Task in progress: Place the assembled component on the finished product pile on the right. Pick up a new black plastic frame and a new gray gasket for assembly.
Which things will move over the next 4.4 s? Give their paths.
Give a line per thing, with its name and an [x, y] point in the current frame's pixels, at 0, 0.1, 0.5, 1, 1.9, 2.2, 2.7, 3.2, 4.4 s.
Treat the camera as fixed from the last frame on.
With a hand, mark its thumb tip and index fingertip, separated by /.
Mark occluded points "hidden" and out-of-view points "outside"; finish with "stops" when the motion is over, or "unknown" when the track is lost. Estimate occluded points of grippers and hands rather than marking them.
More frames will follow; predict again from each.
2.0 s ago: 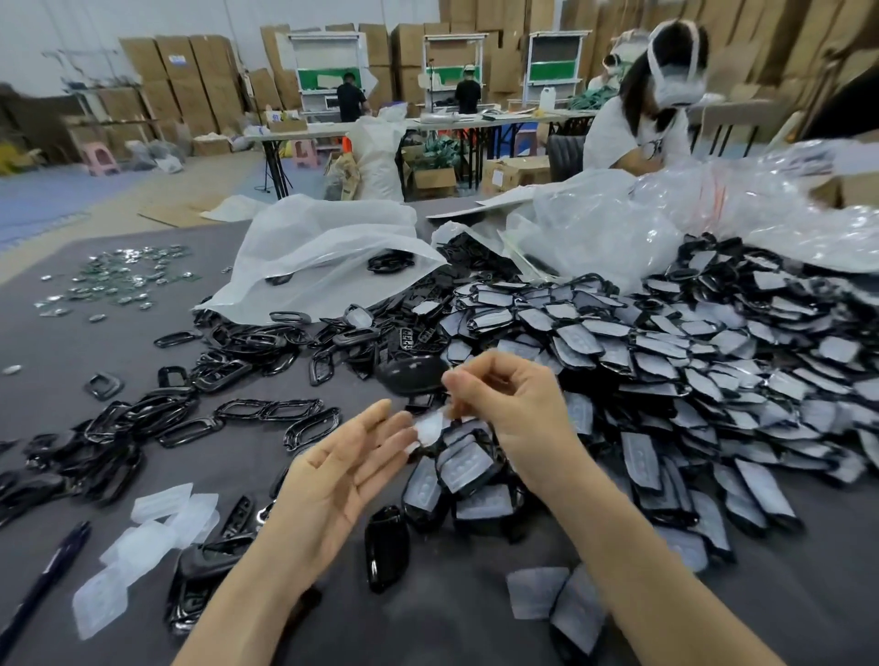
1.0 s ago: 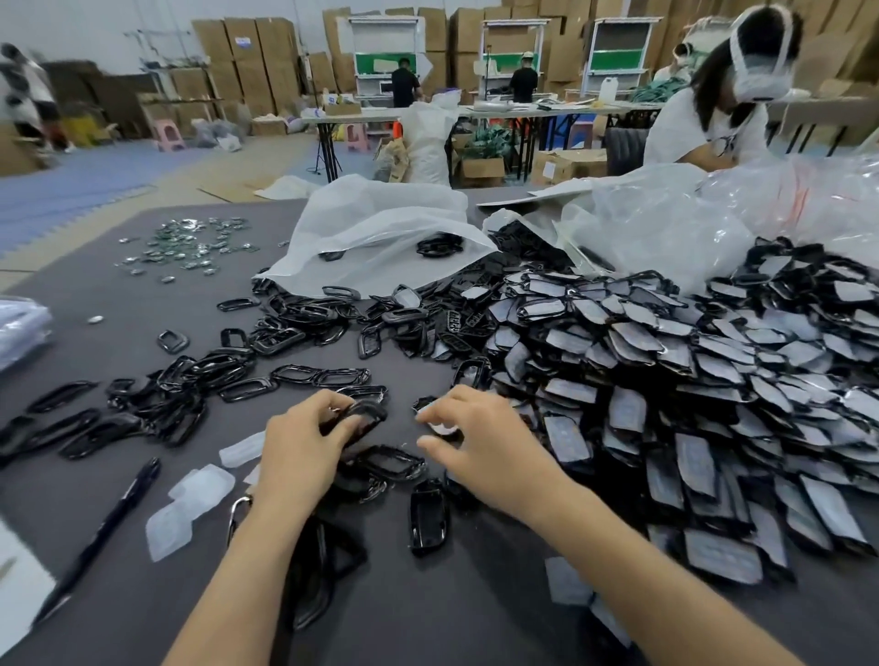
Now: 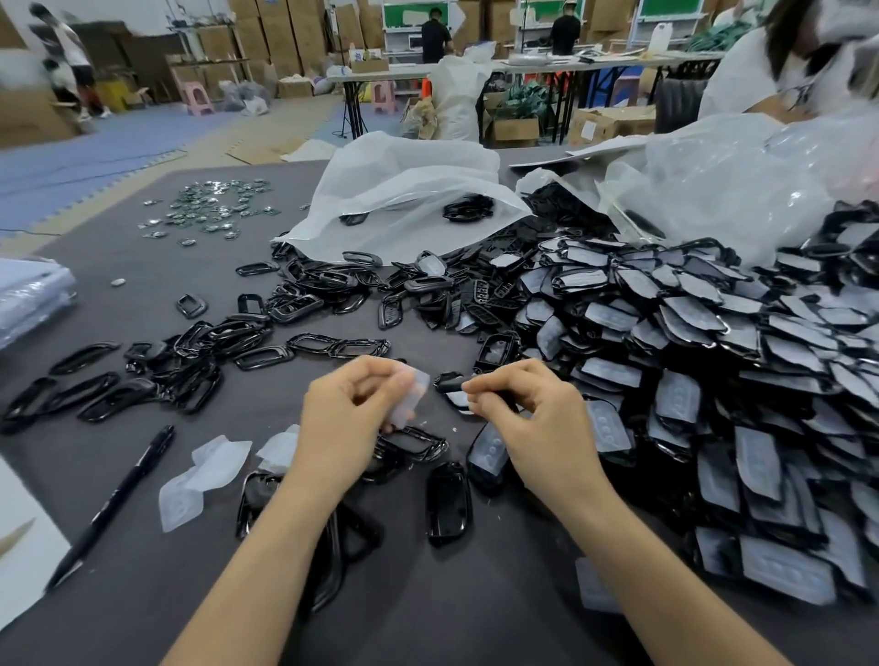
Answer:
glossy black plastic frame: [503, 400] [498, 401] [491, 401] [483, 404] [456, 422] [455, 434] [450, 448] [448, 446] [469, 455]
translucent gray gasket: [409, 394] [428, 409] [447, 413] [472, 397] hidden hidden hidden hidden hidden
small black button insert: hidden hidden hidden hidden hidden hidden [534, 419] [573, 451] [567, 434]
left hand: [407, 376]/[413, 380] [434, 387]/[430, 396] [454, 389]/[451, 395] [472, 410]/[477, 409] [471, 416]/[462, 357] [463, 402]/[475, 408] [449, 429]/[466, 417] [443, 410]/[468, 422] [475, 424]/[495, 412]
right hand: [475, 390]/[459, 389] [459, 391]/[453, 394] [456, 401]/[462, 406] [521, 398]/[526, 391] [574, 486]/[607, 495] [609, 483]/[636, 499] [532, 437]/[540, 401] [566, 438]/[574, 448] [558, 444]/[551, 442]

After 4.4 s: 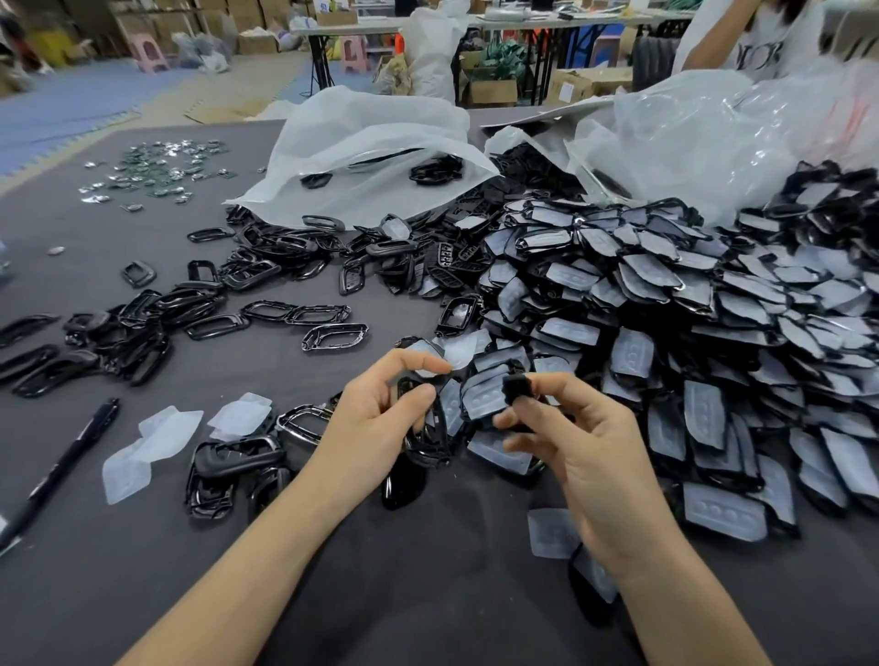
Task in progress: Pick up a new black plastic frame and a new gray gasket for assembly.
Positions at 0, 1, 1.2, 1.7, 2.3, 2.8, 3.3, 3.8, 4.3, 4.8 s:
glossy black plastic frame: [424, 416] [468, 462] [468, 456] [491, 415] [491, 413] [443, 369] [423, 358] [434, 375] [437, 378] [455, 390]
translucent gray gasket: hidden hidden hidden hidden hidden [449, 431] [480, 400] [493, 389] [517, 383] [523, 389]
small black button insert: [518, 390] [473, 448] [473, 448] [497, 412] [495, 411] [443, 369] [424, 358] [435, 375] [438, 378] [458, 390]
left hand: [431, 385]/[450, 372] [477, 395]/[493, 351] [470, 396]/[487, 346] [496, 436]/[452, 463] [487, 426]/[453, 451] [448, 368]/[478, 381] [425, 351]/[456, 353] [434, 369]/[467, 364] [436, 371]/[464, 365] [455, 384]/[486, 382]
right hand: [509, 401]/[502, 399] [462, 429]/[466, 421] [467, 424]/[480, 418] [499, 395]/[509, 380] [492, 402]/[501, 396] [507, 382]/[486, 392] [454, 431]/[458, 387] [509, 390]/[512, 385] [530, 388]/[544, 368] [515, 393]/[523, 410]

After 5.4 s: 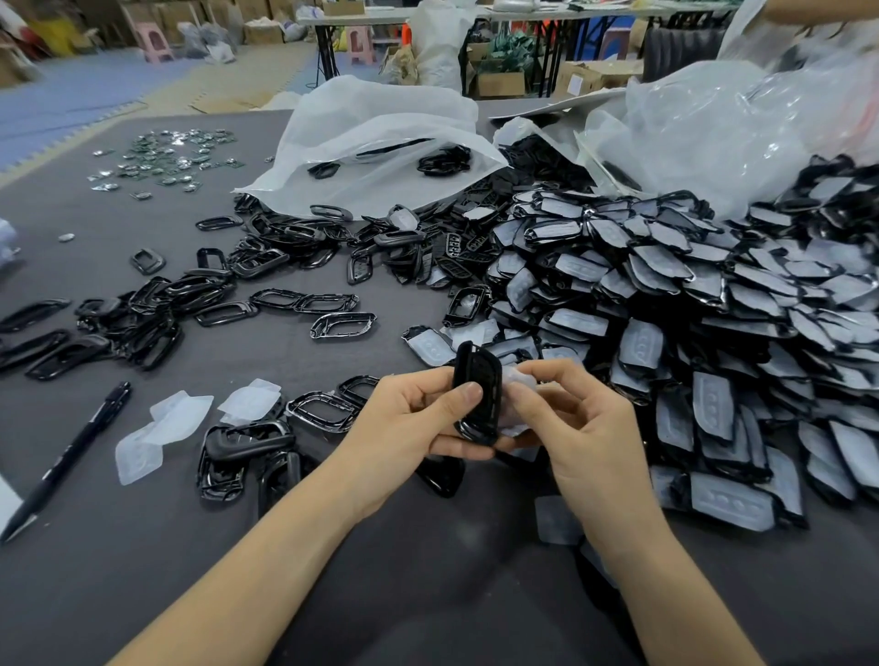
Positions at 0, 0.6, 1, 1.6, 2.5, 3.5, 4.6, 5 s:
glossy black plastic frame: [477, 393] [467, 385] [488, 413] [488, 430] [486, 428] [457, 392] [472, 418] [474, 415]
translucent gray gasket: [515, 398] [510, 414] [489, 414] [491, 420] [489, 432] [476, 417] [493, 419] [484, 422]
small black button insert: [479, 393] [470, 382] hidden hidden hidden [460, 389] hidden hidden
left hand: [480, 382]/[515, 377] [471, 385]/[491, 390] [502, 411]/[520, 411] [497, 425]/[526, 415] [502, 430]/[526, 436] [454, 399]/[482, 405] [471, 428]/[513, 407] [487, 423]/[515, 426]
right hand: [509, 382]/[501, 382] [510, 389]/[513, 389] [500, 394]/[503, 386] [498, 399]/[504, 396] [501, 414]/[493, 413] [502, 405]/[494, 405] [502, 404]/[524, 404] [500, 412]/[483, 395]

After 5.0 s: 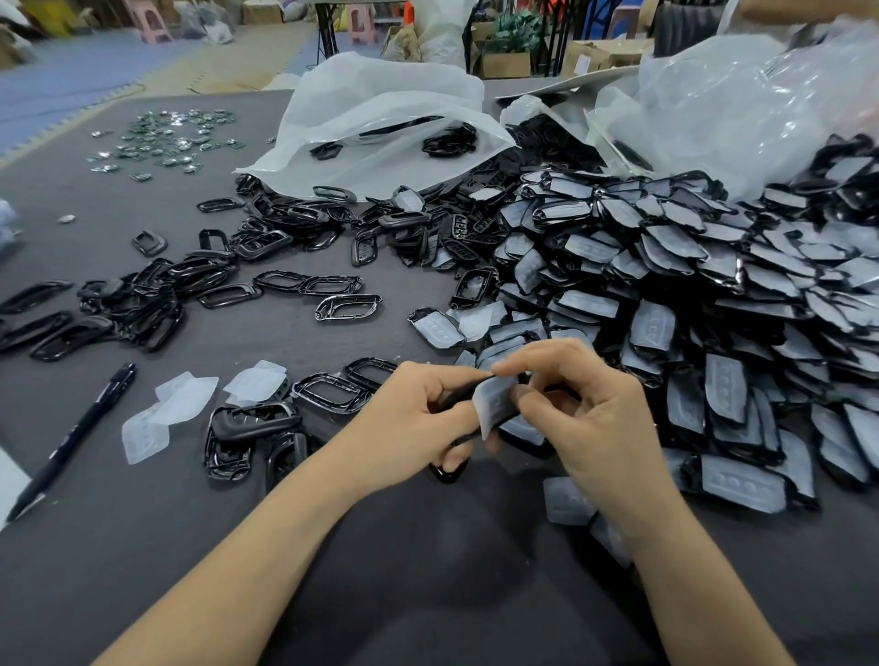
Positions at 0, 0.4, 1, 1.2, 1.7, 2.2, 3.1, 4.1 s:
glossy black plastic frame: [483, 397] [486, 402] [486, 400] [484, 403] [492, 409] [499, 403] [502, 385] [505, 386]
translucent gray gasket: [493, 404] [494, 409] [488, 403] [486, 404] [498, 412] [510, 410] [503, 386] [505, 388]
left hand: [496, 405]/[525, 407] [505, 410]/[533, 409] [485, 374]/[500, 393] [483, 379]/[501, 400] [493, 390]/[518, 393] [504, 388]/[523, 375] [482, 361]/[510, 367] [468, 368]/[496, 374]
right hand: [509, 394]/[493, 375] [501, 394]/[494, 375] [502, 391]/[506, 386] [505, 390]/[506, 388] [509, 401]/[518, 389] [513, 395]/[527, 383] [529, 367]/[528, 369] [524, 367]/[532, 371]

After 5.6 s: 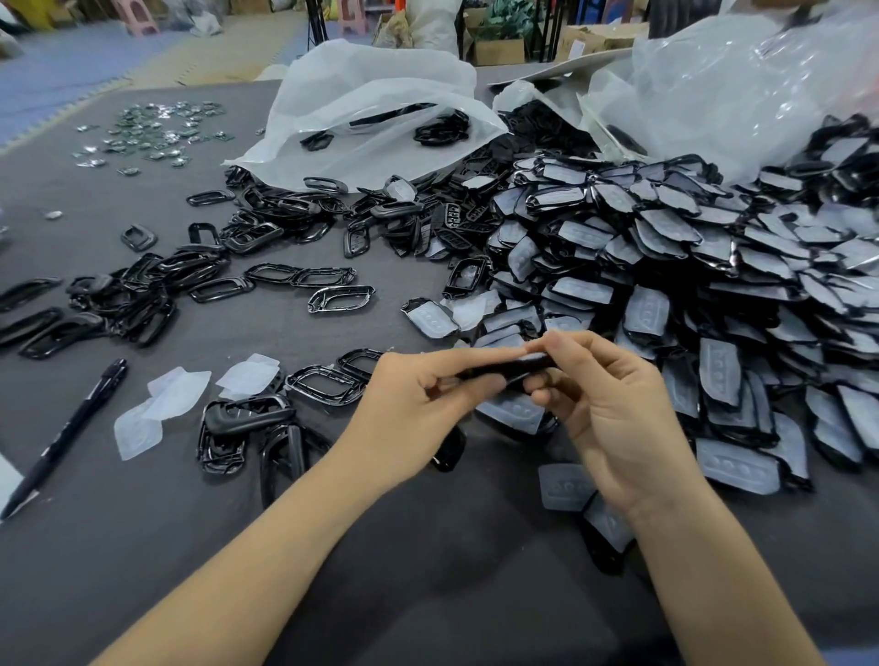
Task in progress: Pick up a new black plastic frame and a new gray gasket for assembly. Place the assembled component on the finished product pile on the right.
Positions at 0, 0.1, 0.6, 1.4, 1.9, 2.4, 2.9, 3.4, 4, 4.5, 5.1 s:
glossy black plastic frame: [504, 368] [497, 363] [507, 364] [503, 345] [682, 213] [665, 230] hidden hidden hidden hidden hidden
translucent gray gasket: [519, 358] hidden hidden hidden [678, 212] [661, 230] hidden hidden hidden hidden hidden
small black button insert: hidden hidden [507, 364] [503, 345] hidden hidden hidden hidden hidden hidden hidden
glossy black plastic frame: [360, 364] [360, 364] [360, 364] [360, 364] [381, 361] [401, 359] [421, 356] [472, 330] [523, 303] [532, 310] [519, 309]
small black button insert: hidden hidden hidden hidden hidden hidden hidden hidden hidden [413, 231] [476, 292]
left hand: [501, 380]/[530, 348] [499, 369]/[519, 342] [487, 340]/[522, 347] [477, 348]/[507, 334] [418, 316]/[409, 261] [423, 355]/[428, 320] [422, 361]/[432, 354] [273, 313]/[251, 281] [387, 231]/[393, 221] [391, 244]/[411, 208] [476, 302]/[476, 302]
right hand: [546, 342]/[528, 347] [543, 348]/[522, 346] [542, 347]/[524, 354] [550, 355]/[548, 351] [675, 194]/[684, 190] [656, 211]/[659, 210] [434, 352]/[434, 325] [482, 315]/[480, 312] [517, 303]/[504, 268] [528, 299]/[512, 281] [504, 297]/[512, 291]

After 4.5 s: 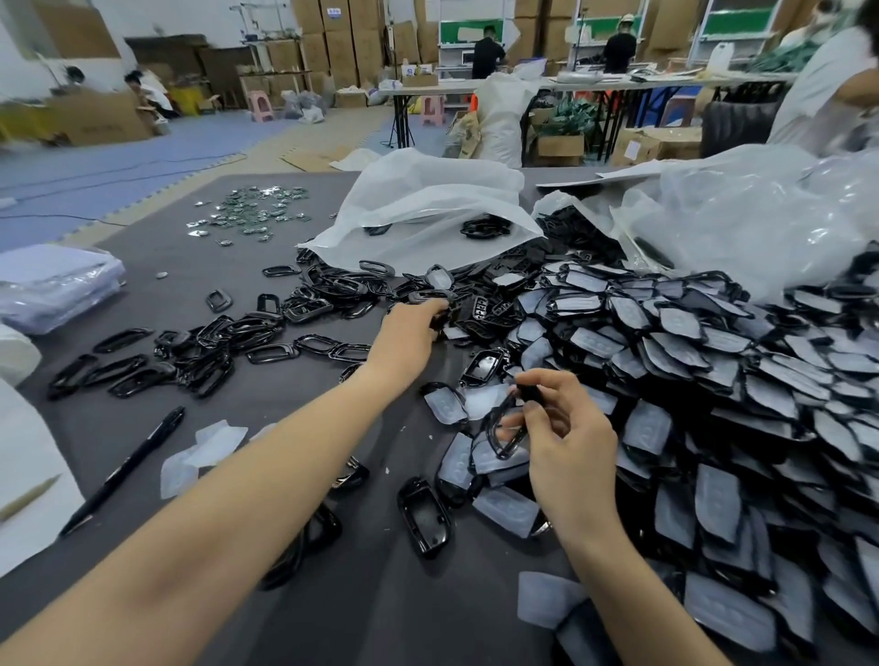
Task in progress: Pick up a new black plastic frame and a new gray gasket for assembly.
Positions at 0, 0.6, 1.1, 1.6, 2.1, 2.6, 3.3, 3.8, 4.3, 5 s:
glossy black plastic frame: [511, 423] [500, 421] [506, 420] [491, 409] [465, 376] [470, 375] [464, 372] [470, 362] [482, 370] [491, 381]
small black button insert: [441, 319] [479, 389] [496, 393] [529, 386] [528, 378] [529, 381] [524, 365] [501, 391] [492, 398] [511, 394]
left hand: [420, 328]/[442, 298] [480, 397]/[476, 399] [484, 405]/[503, 399] [490, 402]/[502, 393] [471, 401]/[477, 386] [468, 407]/[469, 392] [453, 375]/[445, 377] [465, 384]/[457, 379] [477, 394]/[458, 397] [488, 406]/[503, 385]
right hand: [529, 401]/[510, 385] [505, 396]/[511, 393] [509, 391]/[509, 389] [547, 374]/[551, 364] [537, 386]/[546, 377] [539, 381]/[546, 376] [532, 374]/[539, 378] [512, 390]/[507, 396] [487, 406]/[497, 409] [513, 394]/[515, 396]

